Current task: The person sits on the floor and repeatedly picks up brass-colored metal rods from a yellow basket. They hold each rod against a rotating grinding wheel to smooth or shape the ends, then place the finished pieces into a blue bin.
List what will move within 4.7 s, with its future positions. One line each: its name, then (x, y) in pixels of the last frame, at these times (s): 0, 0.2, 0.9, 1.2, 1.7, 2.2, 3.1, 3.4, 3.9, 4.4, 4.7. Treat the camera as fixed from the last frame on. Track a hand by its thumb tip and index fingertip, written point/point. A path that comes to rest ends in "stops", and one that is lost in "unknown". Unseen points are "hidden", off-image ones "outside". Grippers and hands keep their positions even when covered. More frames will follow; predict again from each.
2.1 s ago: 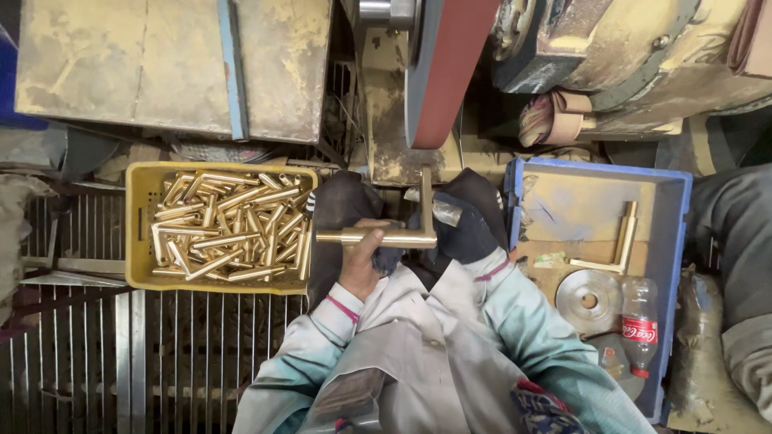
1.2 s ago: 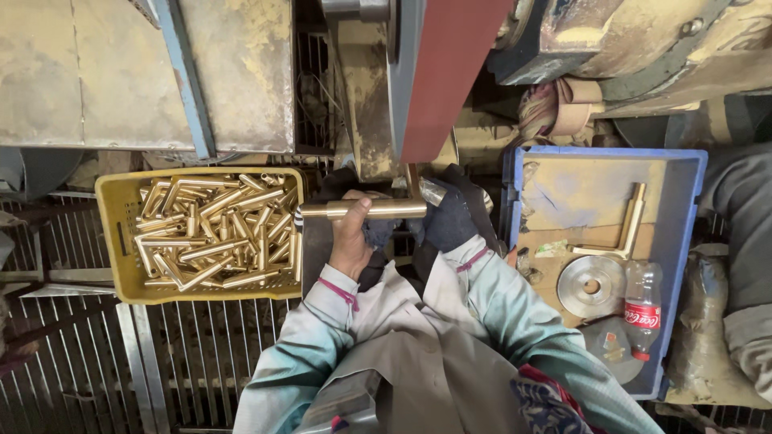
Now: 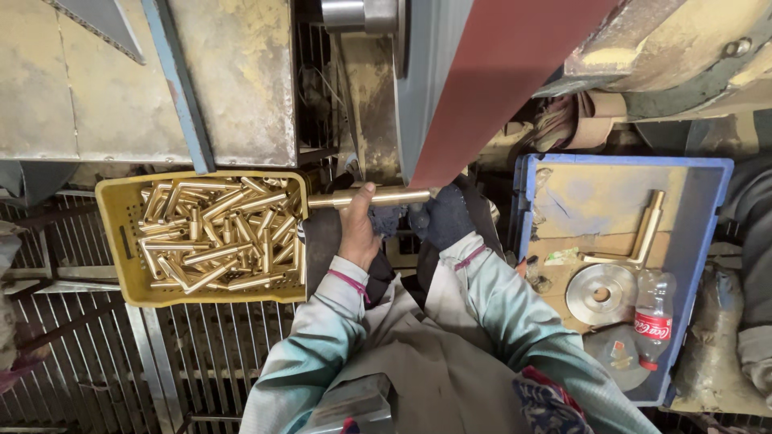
L-shaped brass handle: (387, 195) (385, 195) (374, 183) (364, 191) (389, 256) (388, 308) (418, 405) (423, 398) (432, 406) (424, 381) (419, 356)
dark blue cloth pad: (385, 219) (386, 218) (374, 206) (368, 210) (380, 272) (375, 322) (392, 390) (397, 380) (406, 386) (400, 364) (392, 340)
left hand: (371, 180)/(377, 179) (373, 176)/(382, 180) (358, 156)/(367, 159) (347, 160)/(358, 163) (367, 239)/(375, 227) (365, 299)/(371, 287) (391, 412)/(393, 372) (397, 402)/(398, 367) (406, 416)/(406, 376) (400, 391)/(401, 356) (392, 364)/(395, 331)
right hand: (431, 164)/(411, 181) (432, 163)/(413, 180) (378, 182)/(381, 178) (365, 189)/(353, 177) (393, 260)/(379, 244) (372, 285)/(356, 267) (458, 383)/(445, 346) (460, 375)/(449, 338) (471, 378)/(464, 340) (461, 354)/(456, 316) (453, 334)/(450, 299)

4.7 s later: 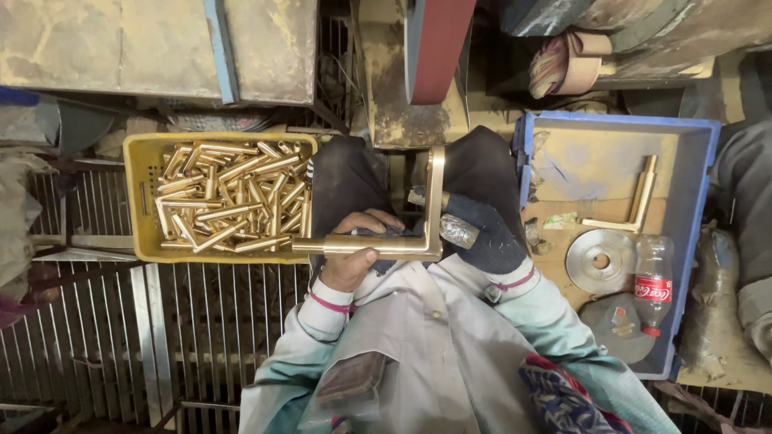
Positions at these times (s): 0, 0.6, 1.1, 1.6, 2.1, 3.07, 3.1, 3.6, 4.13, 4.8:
L-shaped brass handle: (402, 247) (403, 170) (401, 140) (397, 119) (398, 183) (477, 190) (483, 190) (439, 193) (425, 167) (427, 134)
dark blue cloth pad: (379, 235) (395, 193) (397, 165) (396, 143) (397, 206) (336, 214) (340, 218) (348, 212) (376, 194) (397, 158)
left hand: (377, 253)/(383, 231) (385, 163)/(389, 161) (384, 130)/(387, 132) (383, 98)/(389, 100) (392, 172)/(391, 170) (356, 218)/(328, 184) (355, 219)/(326, 185) (365, 223)/(349, 185) (402, 206)/(387, 169) (420, 162)/(400, 130)
right hand: (434, 223)/(431, 189) (432, 164)/(425, 149) (440, 132)/(422, 130) (428, 107)/(416, 110) (440, 178)/(409, 184) (474, 199)/(450, 181) (483, 198)/(458, 179) (447, 205)/(448, 176) (431, 177)/(432, 147) (422, 140)/(424, 117)

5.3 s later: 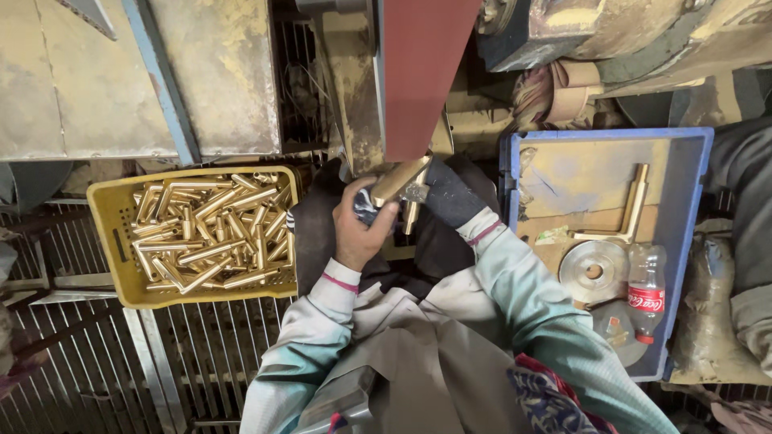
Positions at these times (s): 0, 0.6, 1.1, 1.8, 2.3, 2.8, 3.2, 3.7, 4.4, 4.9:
L-shaped brass handle: (405, 177) (412, 171) (416, 174) (419, 196) (411, 278) (413, 245) (409, 174) (410, 166) (413, 156) (428, 259)
dark blue cloth pad: (369, 205) (363, 191) (370, 176) (377, 205) (331, 305) (339, 267) (350, 200) (359, 188) (359, 178) (317, 251)
left hand: (392, 205)/(375, 181) (339, 159)/(352, 160) (341, 132)/(362, 137) (341, 167)/(374, 159) (348, 341)/(334, 260) (370, 279)/(350, 231) (364, 195)/(354, 167) (362, 170)/(360, 159) (363, 154)/(364, 150) (341, 252)/(310, 222)
right hand: (405, 189)/(405, 164) (400, 191)/(409, 165) (396, 190)/(409, 164) (412, 238)/(417, 192) (427, 279)/(425, 236) (435, 256)/(429, 224) (413, 200)/(416, 166) (408, 192)/(406, 170) (403, 183)/(400, 160) (432, 261)/(453, 229)

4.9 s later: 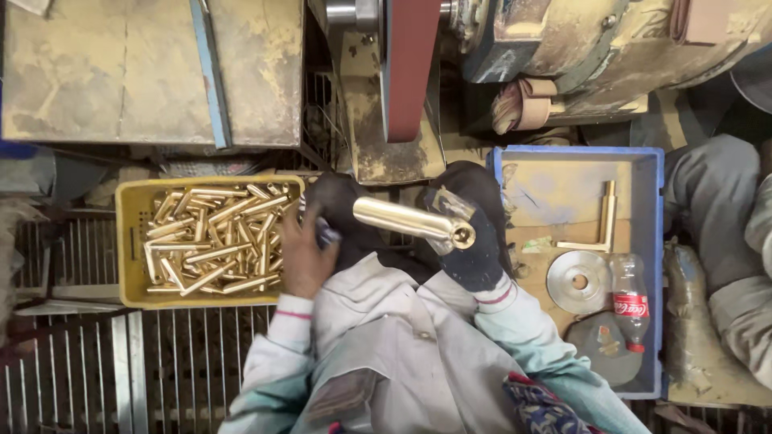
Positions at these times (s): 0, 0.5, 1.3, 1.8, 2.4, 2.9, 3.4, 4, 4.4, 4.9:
L-shaped brass handle: (422, 224) (426, 246) (452, 188) (439, 169) (425, 171) (440, 169) (413, 165) (429, 167) (432, 164) (420, 165)
dark blue cloth pad: (323, 231) (325, 218) (405, 194) (398, 178) (382, 177) (398, 175) (372, 173) (389, 173) (392, 170) (377, 171)
left hand: (344, 236)/(320, 203) (347, 214)/(325, 189) (407, 181)/(411, 165) (400, 157)/(406, 154) (380, 156)/(388, 157) (399, 150)/(404, 149) (374, 151)/(379, 151) (391, 150)/(395, 150) (395, 147)/(398, 148) (377, 152)/(382, 152)
right hand: (426, 229)/(444, 194) (428, 246)/(447, 210) (451, 211)/(466, 185) (436, 191)/(455, 165) (418, 185)/(432, 172) (432, 182)/(444, 165) (405, 182)/(414, 173) (418, 182)/(428, 175) (422, 183)/(431, 179) (402, 172)/(413, 164)

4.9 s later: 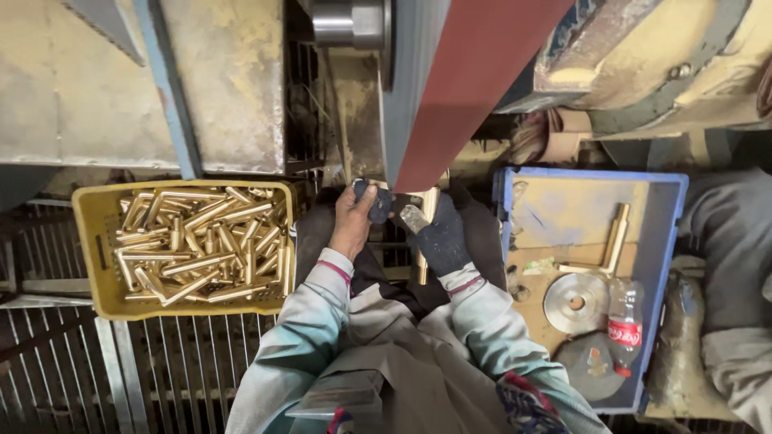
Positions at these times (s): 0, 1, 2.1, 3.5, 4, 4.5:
L-shaped brass handle: (425, 197) (428, 197) (468, 317) (473, 337) (472, 335) (451, 326)
dark blue cloth pad: (375, 200) (377, 200) (382, 328) (395, 377) (397, 379) (406, 386)
left hand: (376, 178)/(381, 176) (380, 171)/(385, 171) (405, 349)/(392, 302) (416, 400)/(406, 353) (419, 401)/(411, 359) (422, 408)/(419, 361)
right hand: (405, 208)/(417, 196) (406, 208)/(417, 205) (475, 302)/(491, 266) (472, 299)/(484, 255) (481, 289)/(474, 240) (455, 291)/(435, 253)

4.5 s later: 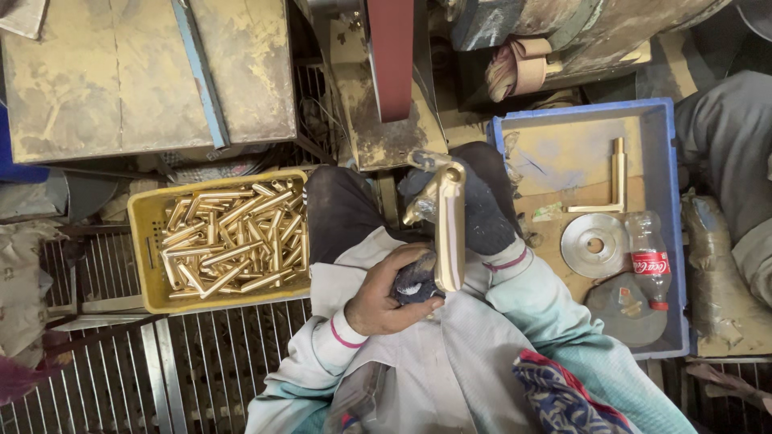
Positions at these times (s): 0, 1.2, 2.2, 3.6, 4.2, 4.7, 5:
L-shaped brass handle: (450, 219) (462, 186) (456, 167) (425, 152) (455, 199) (417, 203) (359, 192)
dark blue cloth pad: (416, 281) (404, 240) (407, 171) (382, 175) (395, 249) (381, 240) (394, 245)
left hand: (436, 306)/(424, 251) (416, 253)/(398, 209) (410, 155)/(411, 144) (381, 157)/(372, 139) (418, 268)/(400, 224) (406, 253)/(381, 214) (416, 246)/(402, 225)
right hand: (448, 185)/(428, 162) (461, 170)/(485, 135) (444, 182)/(459, 156) (422, 168)/(428, 130) (485, 155)/(465, 131) (409, 203)/(401, 185) (352, 216)/(349, 185)

